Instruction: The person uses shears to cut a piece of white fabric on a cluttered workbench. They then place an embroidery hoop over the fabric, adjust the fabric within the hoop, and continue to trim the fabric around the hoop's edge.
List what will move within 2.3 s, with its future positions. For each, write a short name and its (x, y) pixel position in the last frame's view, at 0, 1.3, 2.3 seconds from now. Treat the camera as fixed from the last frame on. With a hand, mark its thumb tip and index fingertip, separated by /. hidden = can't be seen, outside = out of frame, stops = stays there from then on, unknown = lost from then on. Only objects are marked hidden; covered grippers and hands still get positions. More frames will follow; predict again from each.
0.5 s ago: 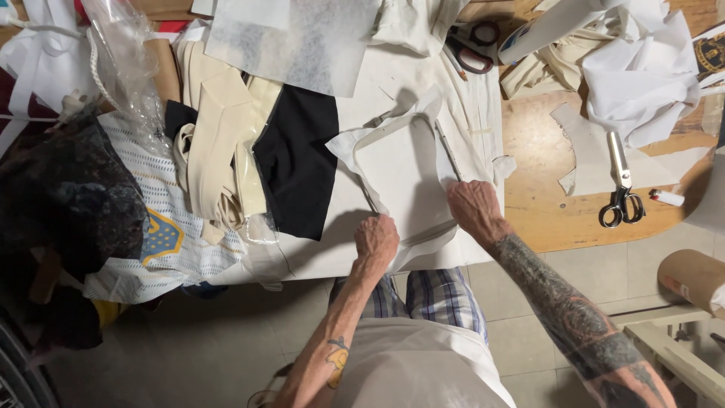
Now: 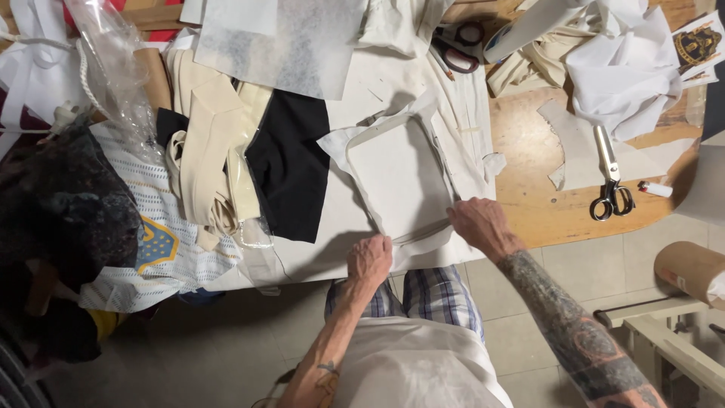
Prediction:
embroidery hoop with white fabric: (397, 180) (414, 217) (386, 239)
left hand: (389, 242)/(386, 257) (403, 174)/(403, 154) (390, 194)/(387, 180)
right hand: (451, 215)/(465, 226) (450, 270)/(449, 266) (417, 291)/(414, 287)

